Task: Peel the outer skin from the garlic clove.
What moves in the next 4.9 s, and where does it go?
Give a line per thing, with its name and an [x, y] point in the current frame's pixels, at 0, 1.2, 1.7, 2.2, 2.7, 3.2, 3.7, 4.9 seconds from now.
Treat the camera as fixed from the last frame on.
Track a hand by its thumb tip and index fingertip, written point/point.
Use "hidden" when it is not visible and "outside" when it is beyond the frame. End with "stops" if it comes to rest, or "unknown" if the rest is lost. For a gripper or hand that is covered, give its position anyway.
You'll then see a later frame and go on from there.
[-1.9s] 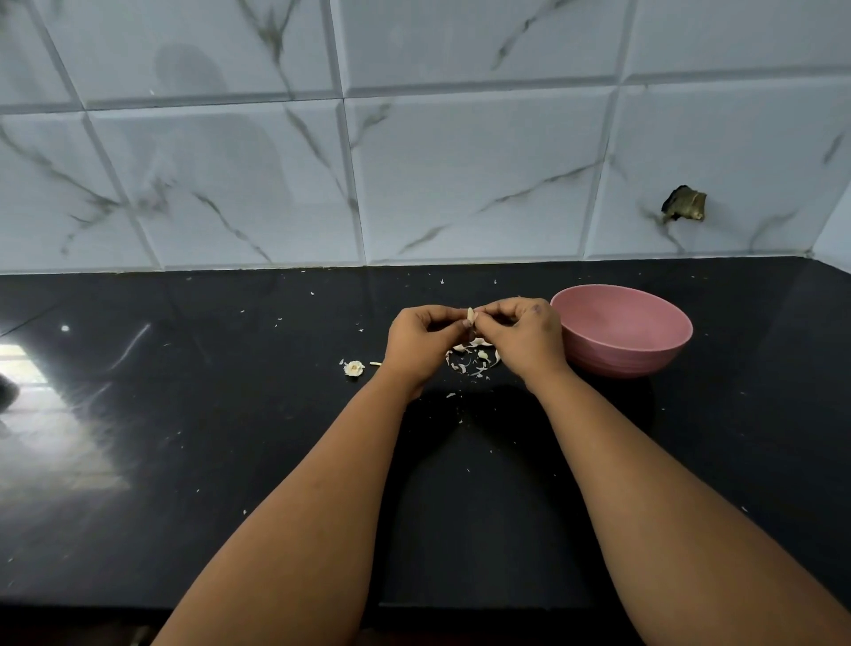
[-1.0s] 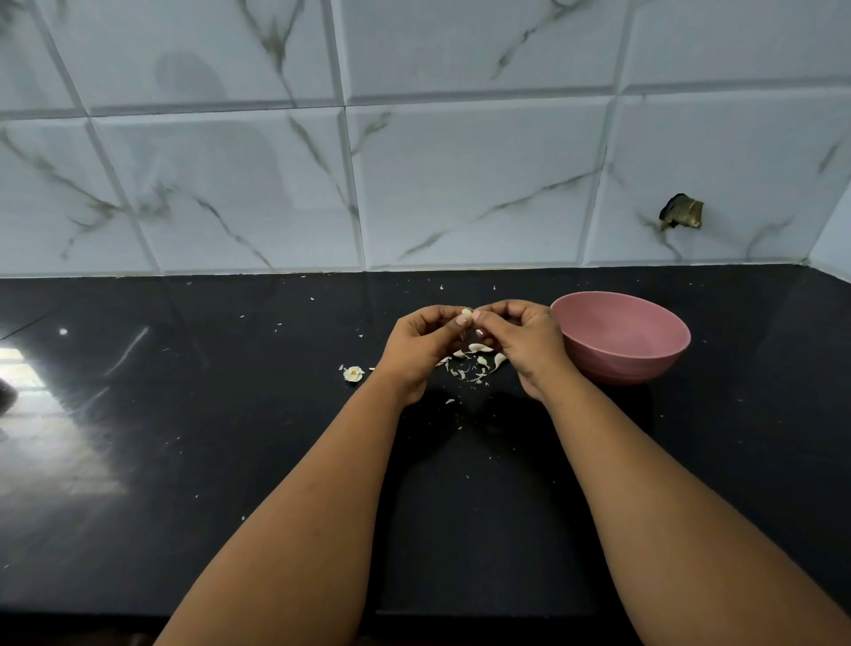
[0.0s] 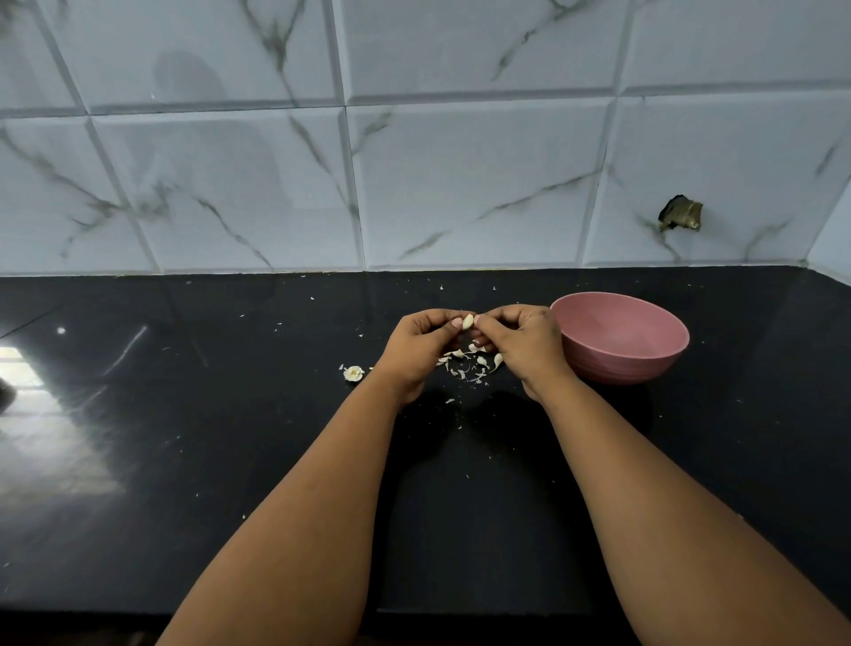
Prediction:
left hand: [461, 325]/[475, 320] [462, 333]/[473, 325] [461, 324]/[466, 312] [463, 333]/[463, 315] [469, 320]/[467, 320] [461, 326]/[467, 324] [460, 327]/[466, 321] [453, 320]/[457, 328]
right hand: [475, 320]/[471, 326] [474, 325]/[476, 331] [486, 306]/[490, 332] [469, 318]/[462, 297] [465, 318]/[470, 308] [470, 317]/[470, 308] [472, 315]/[469, 303] [480, 309]/[474, 296]

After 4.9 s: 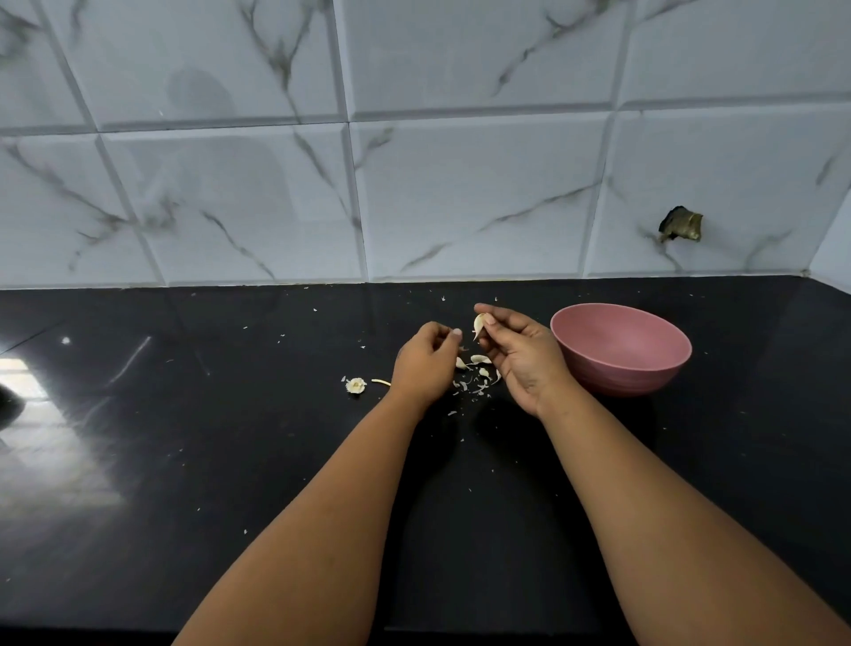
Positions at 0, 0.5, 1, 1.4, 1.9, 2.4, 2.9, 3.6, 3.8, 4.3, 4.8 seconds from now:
left hand: [455, 332]/[459, 340] [470, 329]/[468, 332] [465, 333]/[465, 338] [474, 334]/[471, 336] [466, 338]/[468, 342] [463, 328]/[465, 326] [467, 330]/[468, 326] [464, 328]/[464, 326] [462, 329]/[462, 327] [464, 332]/[466, 326] [461, 337]/[465, 332]
right hand: [482, 322]/[476, 308] [473, 328]/[472, 319] [471, 330]/[469, 323] [474, 326]/[474, 318] [470, 329]/[470, 321] [470, 331]/[470, 318] [465, 329]/[469, 338] [466, 331]/[470, 339] [470, 335]/[471, 341] [470, 334]/[469, 340] [470, 337]/[473, 346]

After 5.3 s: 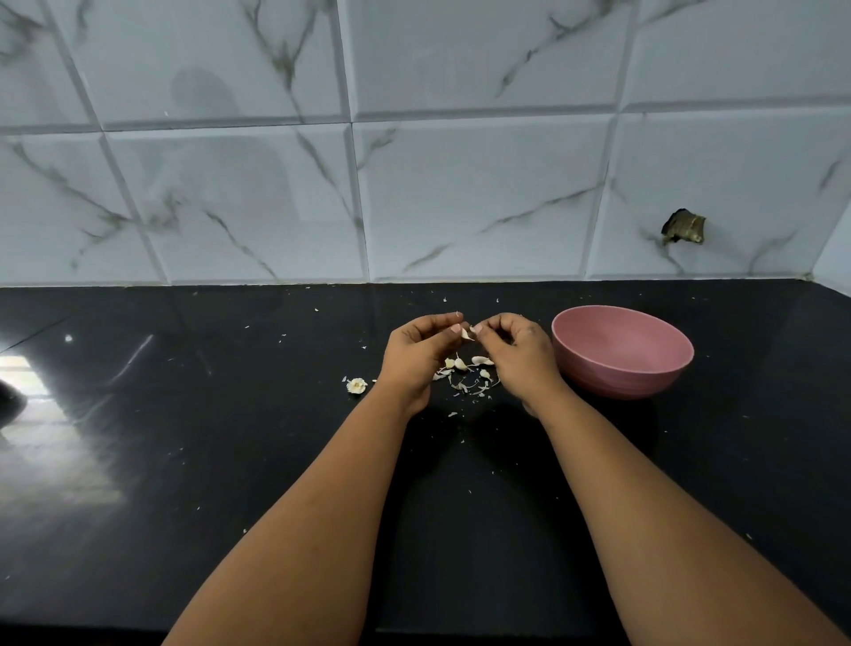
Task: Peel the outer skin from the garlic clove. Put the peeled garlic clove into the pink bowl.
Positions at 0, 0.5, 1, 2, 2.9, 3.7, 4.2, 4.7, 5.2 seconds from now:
garlic clove: [465, 333] [466, 329] [466, 323] [463, 328] [472, 330] [470, 327] [513, 306] [604, 315] hidden
left hand: [460, 333]/[463, 322] [463, 333]/[454, 322] [458, 326]/[457, 313] [467, 339]/[460, 314] [472, 337]/[467, 335] [467, 338]/[469, 328] [466, 339]/[469, 336] [492, 347]/[496, 350] [451, 329]/[448, 342]
right hand: [474, 324]/[473, 333] [468, 334]/[470, 335] [471, 332]/[472, 329] [478, 316]/[484, 319] [476, 331]/[475, 323] [472, 336]/[474, 316] [512, 309]/[496, 306] [621, 322]/[602, 303] [477, 331]/[481, 330]

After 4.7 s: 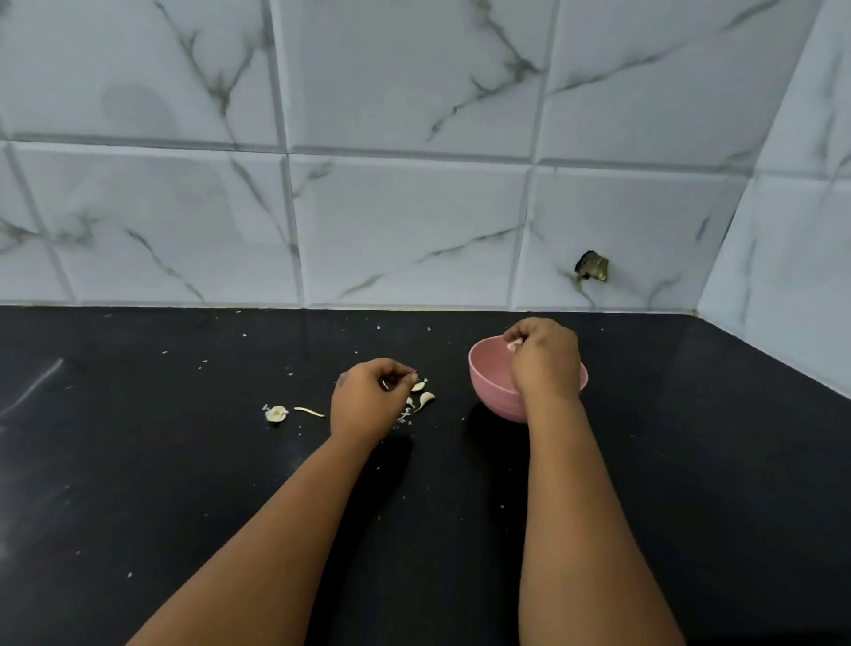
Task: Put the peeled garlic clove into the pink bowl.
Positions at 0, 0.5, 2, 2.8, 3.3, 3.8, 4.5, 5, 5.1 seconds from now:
garlic clove: [425, 398] hidden [400, 364] [396, 357] [393, 353] [371, 351] [380, 358] stops
left hand: [412, 374]/[415, 377] [373, 357]/[369, 370] [362, 372]/[366, 364] [358, 368]/[363, 364] [389, 357]/[385, 355] [370, 354]/[373, 353] [385, 366]/[377, 357] [387, 365]/[385, 358] [387, 366]/[386, 359]
right hand: [527, 352]/[513, 334] [395, 359]/[399, 358] [402, 361]/[397, 349] [407, 383]/[397, 387] [402, 354]/[400, 349] [406, 350]/[400, 364] [401, 361]/[399, 357] [385, 351]/[384, 359] [389, 353]/[386, 356]

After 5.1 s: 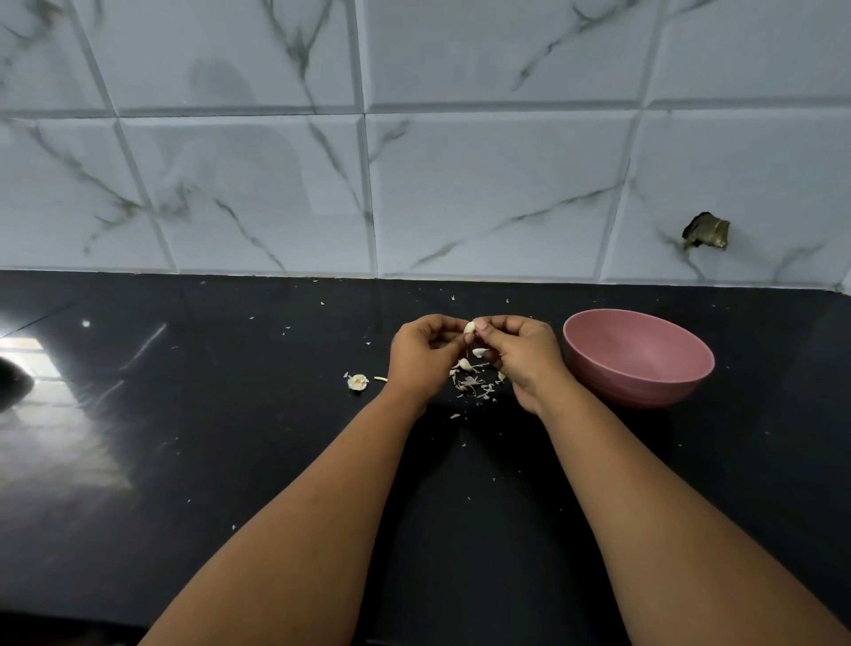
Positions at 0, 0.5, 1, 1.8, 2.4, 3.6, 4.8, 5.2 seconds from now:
left hand: [472, 338]/[470, 330] [481, 345]/[478, 334] [467, 329]/[470, 329] [469, 334]/[479, 339] [469, 318]/[479, 334] [458, 337]/[468, 333] [467, 332]/[465, 338] [467, 333]/[464, 338]

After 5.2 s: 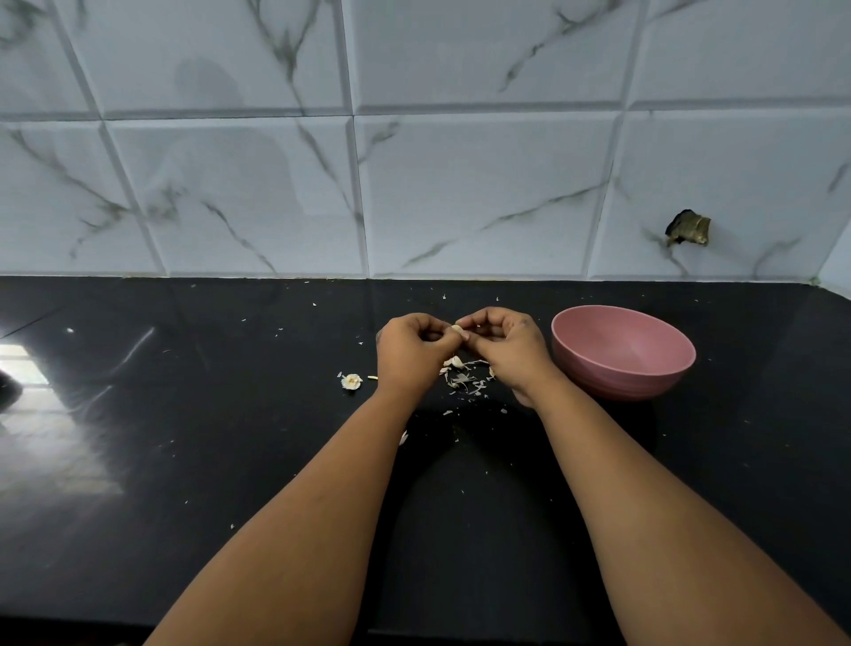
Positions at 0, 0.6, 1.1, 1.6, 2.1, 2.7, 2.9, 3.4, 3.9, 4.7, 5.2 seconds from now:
garlic clove: [457, 329] [471, 322] [468, 324] [465, 328] [472, 342] [465, 336] [462, 336] [463, 341] [458, 331] stops
left hand: [458, 331]/[455, 336] [444, 333]/[438, 353] [466, 323]/[455, 328] [462, 329]/[462, 335] [462, 342]/[463, 350] [459, 341]/[465, 328] [458, 339]/[463, 327] [463, 340]/[467, 332] [466, 341]/[456, 325] [461, 331]/[465, 330] [454, 330]/[458, 327]
right hand: [456, 335]/[456, 327] [470, 324]/[465, 309] [470, 325]/[467, 317] [468, 329]/[463, 321] [476, 343]/[470, 334] [472, 331]/[469, 327] [462, 334]/[463, 336] [464, 338]/[470, 347] [470, 329]/[480, 330] [466, 325]/[467, 320] [470, 323]/[464, 321]

